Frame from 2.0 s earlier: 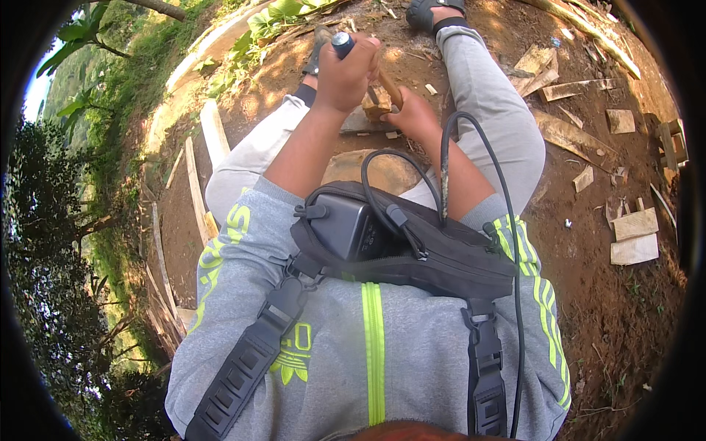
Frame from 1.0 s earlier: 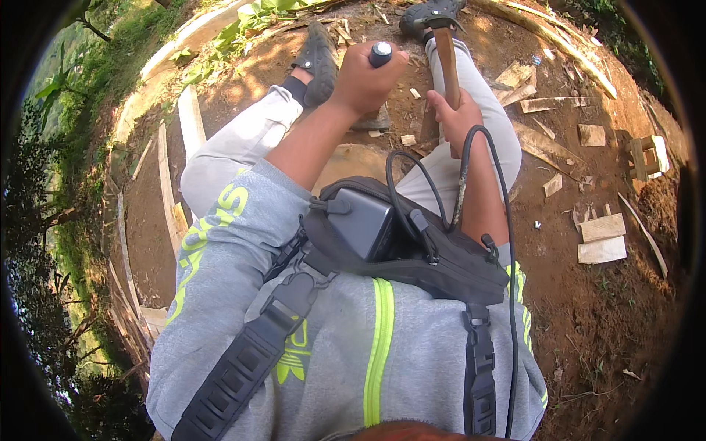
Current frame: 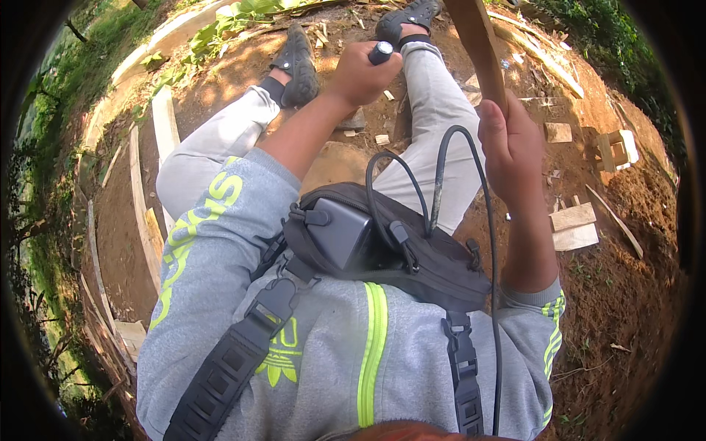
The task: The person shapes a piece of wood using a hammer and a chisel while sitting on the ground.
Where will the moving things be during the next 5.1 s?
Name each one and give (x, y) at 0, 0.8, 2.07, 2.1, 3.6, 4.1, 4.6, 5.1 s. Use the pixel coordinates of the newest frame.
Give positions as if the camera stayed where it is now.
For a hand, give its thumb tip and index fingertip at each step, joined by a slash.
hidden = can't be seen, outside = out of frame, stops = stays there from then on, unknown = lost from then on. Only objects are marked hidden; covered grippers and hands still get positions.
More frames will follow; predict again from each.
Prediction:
claw hammer with wooden handle: (482, 53) (444, 75) (441, 71) (454, 63) (512, 73) (458, 61) (433, 82) (442, 70)
left hand: (399, 58)/(386, 73) (395, 54)/(380, 70) (395, 60)/(380, 74) (397, 59)/(382, 72) (398, 64)/(383, 76) (396, 65)/(383, 78) (394, 67)/(380, 80) (387, 71)/(372, 80)
right hand: (474, 106)/(478, 116) (467, 113)/(477, 124) (464, 113)/(471, 120) (471, 109)/(474, 118) (481, 116)/(481, 120) (474, 112)/(478, 116) (461, 124)/(469, 125) (420, 102)/(431, 101)

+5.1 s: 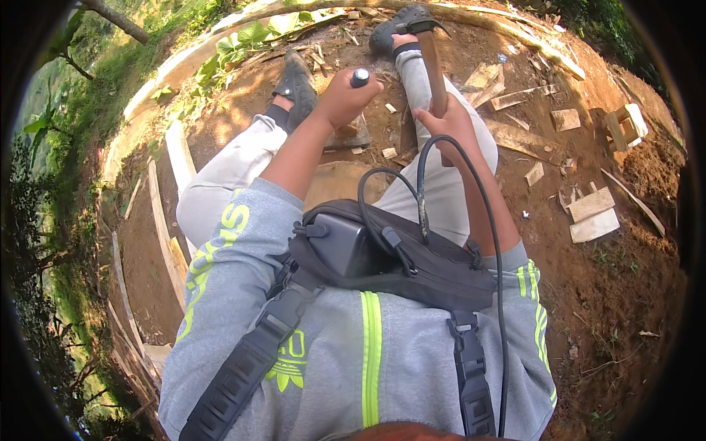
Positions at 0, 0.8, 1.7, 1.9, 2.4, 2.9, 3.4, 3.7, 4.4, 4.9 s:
claw hammer with wooden handle: (434, 77) (345, 106) (332, 96) (345, 86) (347, 91) (347, 93) stops
blue-handled chisel: (355, 89) (326, 94) (295, 56) (290, 61) (303, 75) (318, 80) (322, 82) (323, 82) (329, 85) (335, 85)
small wooden block: (349, 127) (344, 121) (329, 116) (339, 110) (341, 115) (345, 117) stops
left hand: (379, 86)/(367, 98) (344, 70)/(343, 89) (276, 18)/(277, 54) (282, 31)/(270, 67) (318, 59)/(306, 82) (334, 63)/(323, 85) (340, 65)/(329, 87) (341, 66)/(332, 87) (349, 65)/(341, 88) (356, 67)/(348, 88)
right hand: (416, 112)/(429, 109) (352, 129)/(358, 117) (338, 136)/(345, 116) (345, 129)/(352, 108) (347, 134)/(354, 115) stops

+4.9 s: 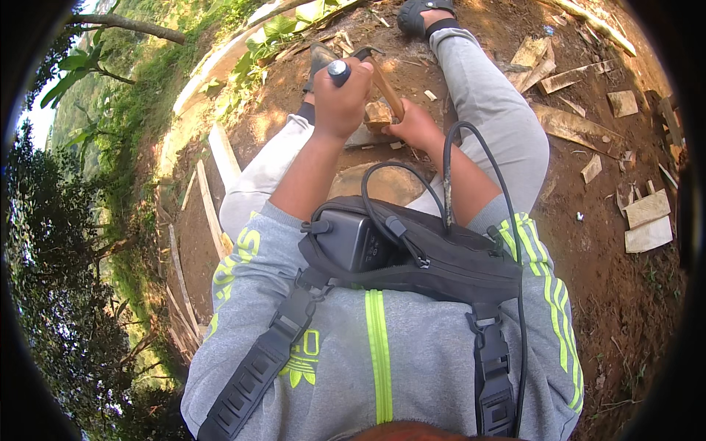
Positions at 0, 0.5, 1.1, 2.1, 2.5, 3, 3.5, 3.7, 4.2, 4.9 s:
claw hammer with wooden handle: (384, 85) (416, 78) (473, 38) (438, 59) (476, 34) (461, 32) (456, 28) (443, 35) (435, 48) (433, 70)
blue-handled chisel: (346, 88) (349, 91) (362, 87) (369, 81) (367, 85) (366, 84) (366, 82) stops
left hand: (367, 64)/(362, 89) (372, 70)/(368, 93) (387, 68)/(381, 90) (392, 65)/(386, 85) (389, 68)/(386, 85) (387, 66)/(384, 83) stops
right hand: (385, 131)/(393, 109) (417, 112)/(429, 107) (515, 112)/(528, 126) (486, 108)/(508, 113) (479, 114)/(498, 118) (470, 111)/(489, 117) (473, 102)/(491, 108) (480, 93)/(498, 103) (479, 100)/(496, 108) (473, 104)/(494, 112)

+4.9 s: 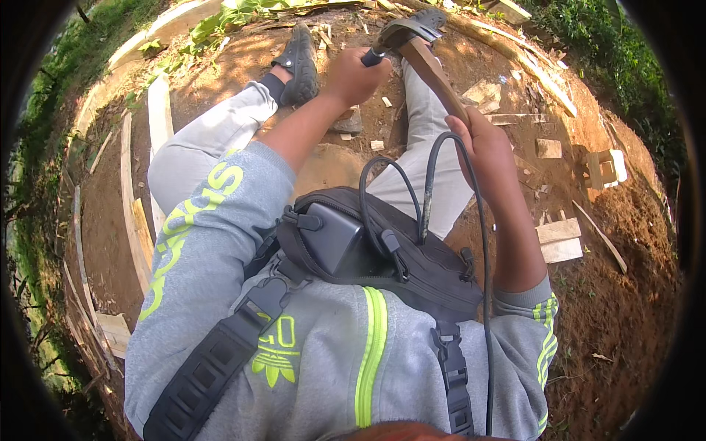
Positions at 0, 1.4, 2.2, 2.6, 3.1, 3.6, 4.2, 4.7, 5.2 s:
claw hammer with wooden handle: (434, 77) (456, 74) (461, 66) (362, 73) (350, 81) (345, 78) (375, 52) (384, 48) (390, 48)
blue-handled chisel: (364, 68) (356, 70) (350, 74) (332, 62) (333, 52) (344, 127) (293, 86) (301, 83) (301, 83)
small wooden block: hidden hidden (339, 115) (338, 99) (333, 95) (330, 90) (354, 65) (365, 63) (366, 65)
left hand: (386, 62)/(376, 72) (381, 63)/(371, 73) (375, 68)/(364, 80) (355, 49)/(342, 62) (359, 43)/(345, 55) (366, 136)/(354, 132) (322, 75)/(311, 81) (336, 74)/(328, 76) (334, 72)/(327, 79)
right hand: (460, 110)/(467, 121) (457, 118)/(453, 134) (444, 105)/(448, 120) (346, 111)/(362, 95) (333, 114)/(348, 103) (329, 111)/(342, 102) (346, 87)/(364, 75) (353, 86)/(370, 71) (356, 85)/(371, 73)

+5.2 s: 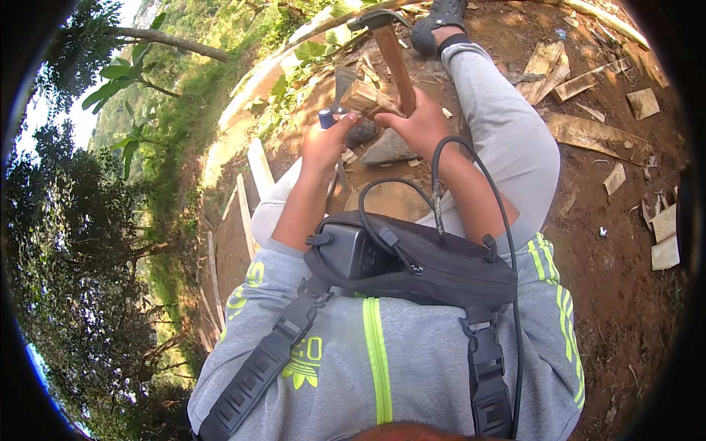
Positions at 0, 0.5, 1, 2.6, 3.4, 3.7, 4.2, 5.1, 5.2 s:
claw hammer with wooden handle: (396, 66) (426, 70) (412, 71) (413, 82) stops
blue-handled chisel: (330, 137) (335, 136) (329, 139) (347, 129) (350, 131) (361, 138) (351, 136) (334, 110) (335, 110)
small wooden block: (368, 100) (396, 80) (381, 93) (378, 116) (378, 124) (389, 134) stops
left hand: (353, 116)/(355, 122) (360, 116)/(365, 120) (359, 125)/(349, 115) (365, 109)/(351, 108) (378, 126)/(362, 117) (392, 139)/(371, 127) (382, 134)/(363, 123) (335, 83)/(346, 105) (332, 83)/(346, 106)
right hand: (378, 119)/(396, 98) (395, 90)/(405, 96) (387, 111)/(406, 104) (394, 120)/(410, 110) (405, 115)/(421, 109) stops

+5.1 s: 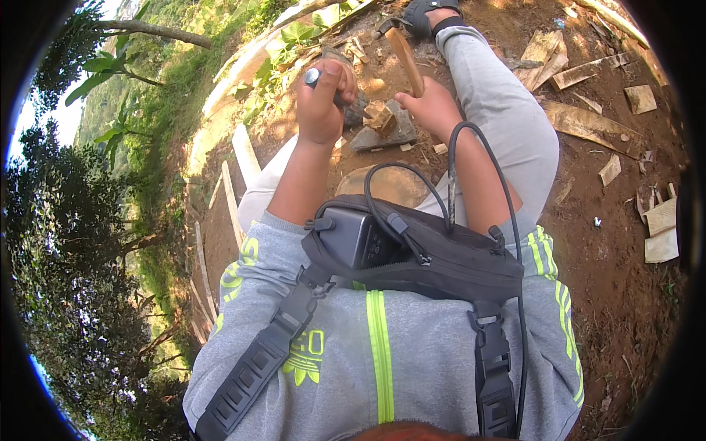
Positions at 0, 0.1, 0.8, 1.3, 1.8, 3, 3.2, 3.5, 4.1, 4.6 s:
claw hammer with wooden handle: (406, 62) (405, 63) (406, 64) (406, 65) (406, 65) (466, 74) (481, 90) (487, 103) stops
blue-handled chisel: (327, 93) (327, 93) (322, 97) (320, 99) (325, 98) (364, 118) (369, 118) (364, 122) (355, 111) (339, 115)
small wooden block: (379, 118) (379, 118) (379, 118) (379, 118) (379, 118) (398, 107) (406, 108) (399, 112) (386, 125) (381, 121)
left hand: (328, 63)/(339, 86) (325, 63)/(339, 88) (324, 66)/(331, 98) (320, 65)/(326, 100) (334, 65)/(335, 99) (399, 106)/(387, 98) (397, 120)/(391, 101) (386, 126)/(381, 103) (403, 113)/(376, 108) (383, 102)/(353, 109)
right hand: (399, 97)/(414, 93) (400, 97)/(414, 94) (399, 98)/(414, 96) (398, 100)/(414, 95) (399, 99)/(415, 96) (482, 116)/(488, 132) (491, 129)/(493, 147) (494, 140)/(493, 155) stops

